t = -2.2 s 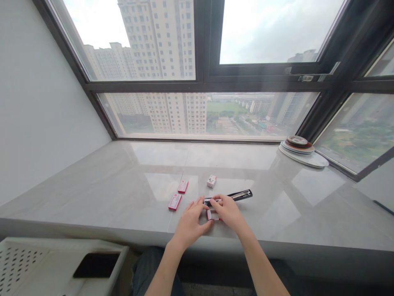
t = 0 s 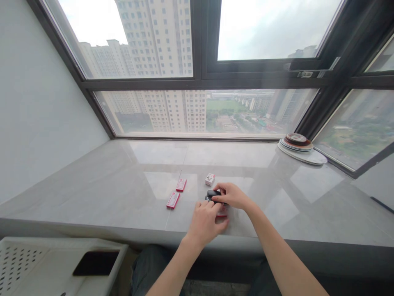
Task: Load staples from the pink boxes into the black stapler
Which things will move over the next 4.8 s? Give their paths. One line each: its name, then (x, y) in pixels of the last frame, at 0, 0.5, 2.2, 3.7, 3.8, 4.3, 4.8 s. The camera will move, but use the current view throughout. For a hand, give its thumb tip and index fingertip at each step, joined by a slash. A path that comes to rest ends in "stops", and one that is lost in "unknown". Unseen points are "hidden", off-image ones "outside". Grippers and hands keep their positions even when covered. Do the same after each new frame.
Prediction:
black stapler: (214, 196) (217, 197) (175, 190) stops
pink staple box: (222, 212) (178, 199) hidden (166, 198) stops
small white patterned box: (210, 179) (210, 179) (166, 186) (169, 184) stops
left hand: (226, 218)/(222, 211) (184, 200)/(182, 198) (170, 191)/(172, 184) (214, 206)/(214, 192) stops

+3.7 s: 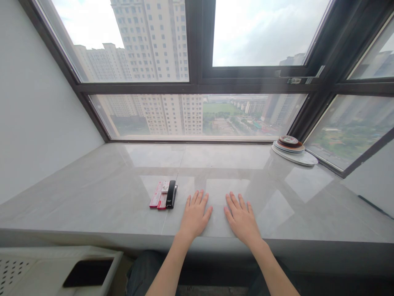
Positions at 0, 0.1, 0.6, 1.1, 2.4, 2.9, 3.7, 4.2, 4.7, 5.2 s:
black stapler: (171, 194) (171, 194) (171, 194) (171, 194) (171, 194) (209, 196) (217, 193) stops
pink staple box: (162, 202) (162, 202) (162, 202) (162, 202) (162, 202) (162, 202) (162, 202) (197, 214) (224, 212) (218, 212)

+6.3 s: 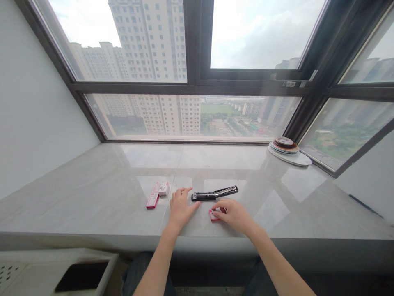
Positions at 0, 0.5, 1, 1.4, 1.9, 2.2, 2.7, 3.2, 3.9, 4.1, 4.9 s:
black stapler: (214, 195) (215, 198) (215, 198) (211, 201) (205, 200) (226, 196) (218, 205) stops
pink staple box: (152, 201) (152, 201) (152, 201) (152, 201) (152, 201) (152, 201) (152, 201) (153, 200) (212, 211) stops
left hand: (197, 202)/(195, 194) (200, 208)/(199, 201) (200, 208)/(199, 201) (201, 208)/(200, 201) (195, 208)/(197, 201) (209, 221)/(226, 213) (209, 222)/(211, 197) (154, 199)/(142, 192) (218, 225)/(215, 203) (219, 226)/(216, 203) (157, 200)/(158, 189)
right hand: (214, 213)/(213, 212) (204, 202)/(201, 201) (217, 203)/(218, 205) (222, 193)/(220, 189) (209, 201)/(207, 198) (226, 194)/(226, 192) (220, 201)/(218, 204) (223, 202)/(223, 201) (220, 204)/(219, 203) stops

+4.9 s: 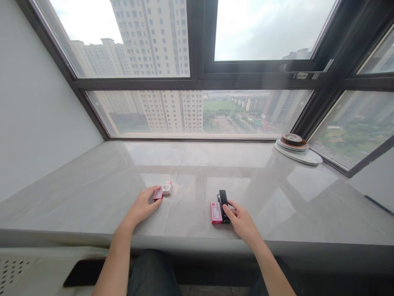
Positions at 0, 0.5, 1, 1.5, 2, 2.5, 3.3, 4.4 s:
black stapler: (224, 206) (224, 205) (224, 205) (224, 205) (252, 198) (278, 194) stops
pink staple box: (216, 220) (216, 220) (216, 220) (217, 219) (247, 213) (270, 205) stops
pink staple box: (216, 211) (216, 211) (216, 211) (217, 216) (247, 209) (271, 202) stops
pink staple box: (158, 194) (212, 210) (216, 210) (215, 208) (247, 204) (272, 197) stops
small white patterned box: (167, 188) (167, 188) (174, 188) (214, 195) (243, 191) (266, 186) stops
left hand: (161, 199)/(161, 188) (214, 221)/(214, 201) (183, 189)/(181, 181) (212, 190)/(214, 190) (244, 189)/(238, 186) (265, 186)/(252, 180) (203, 210)/(201, 193) (205, 212)/(202, 195)
right hand: (226, 206)/(224, 203) (226, 205)/(224, 202) (228, 212)/(232, 201) (220, 223)/(219, 205) (252, 215)/(249, 207) (284, 208)/(285, 189) (223, 210)/(223, 195) unknown

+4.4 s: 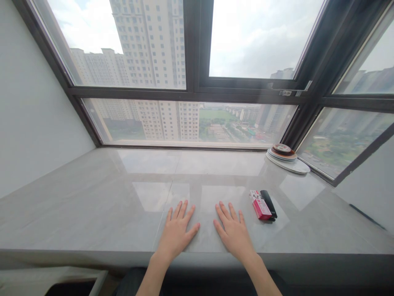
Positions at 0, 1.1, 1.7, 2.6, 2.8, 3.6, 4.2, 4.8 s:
black stapler: (269, 204) (269, 204) (269, 204) (255, 204) (225, 207) (215, 215) (213, 216) (218, 217)
pink staple box: (260, 215) (260, 215) (260, 215) (248, 215) (217, 220) (181, 216) (181, 216) (199, 227)
pink staple box: (261, 212) (261, 212) (261, 212) (249, 213) (217, 217) (164, 205) (160, 203) (160, 203)
pink staple box: (263, 207) (263, 207) (263, 207) (250, 208) (218, 212) (163, 201) (148, 214) (148, 220)
small white patterned box: (255, 196) (255, 196) (255, 196) (244, 197) (216, 199) (181, 198) stops

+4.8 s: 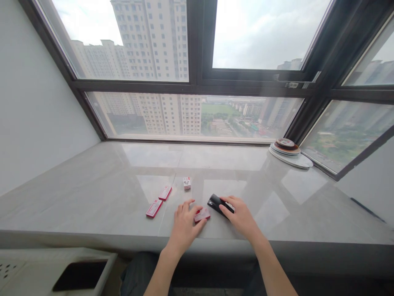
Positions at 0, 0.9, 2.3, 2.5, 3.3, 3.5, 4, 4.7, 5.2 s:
black stapler: (220, 206) (219, 202) (221, 201) (221, 201) (220, 201) (213, 201) (205, 201) (213, 203) (215, 204)
pink staple box: (202, 215) (207, 215) (198, 215) (205, 217) (213, 216) (213, 216) (212, 217) (171, 205) hidden
left hand: (203, 218)/(202, 208) (200, 223)/(202, 214) (200, 224)/(202, 207) (199, 224)/(200, 214) (205, 212)/(205, 208) (205, 212)/(205, 210) (214, 223)/(212, 214) (174, 205)/(173, 194) (191, 197)/(191, 188)
right hand: (222, 206)/(219, 200) (236, 202)/(233, 209) (197, 211)/(198, 213) (205, 219)/(205, 221) unknown

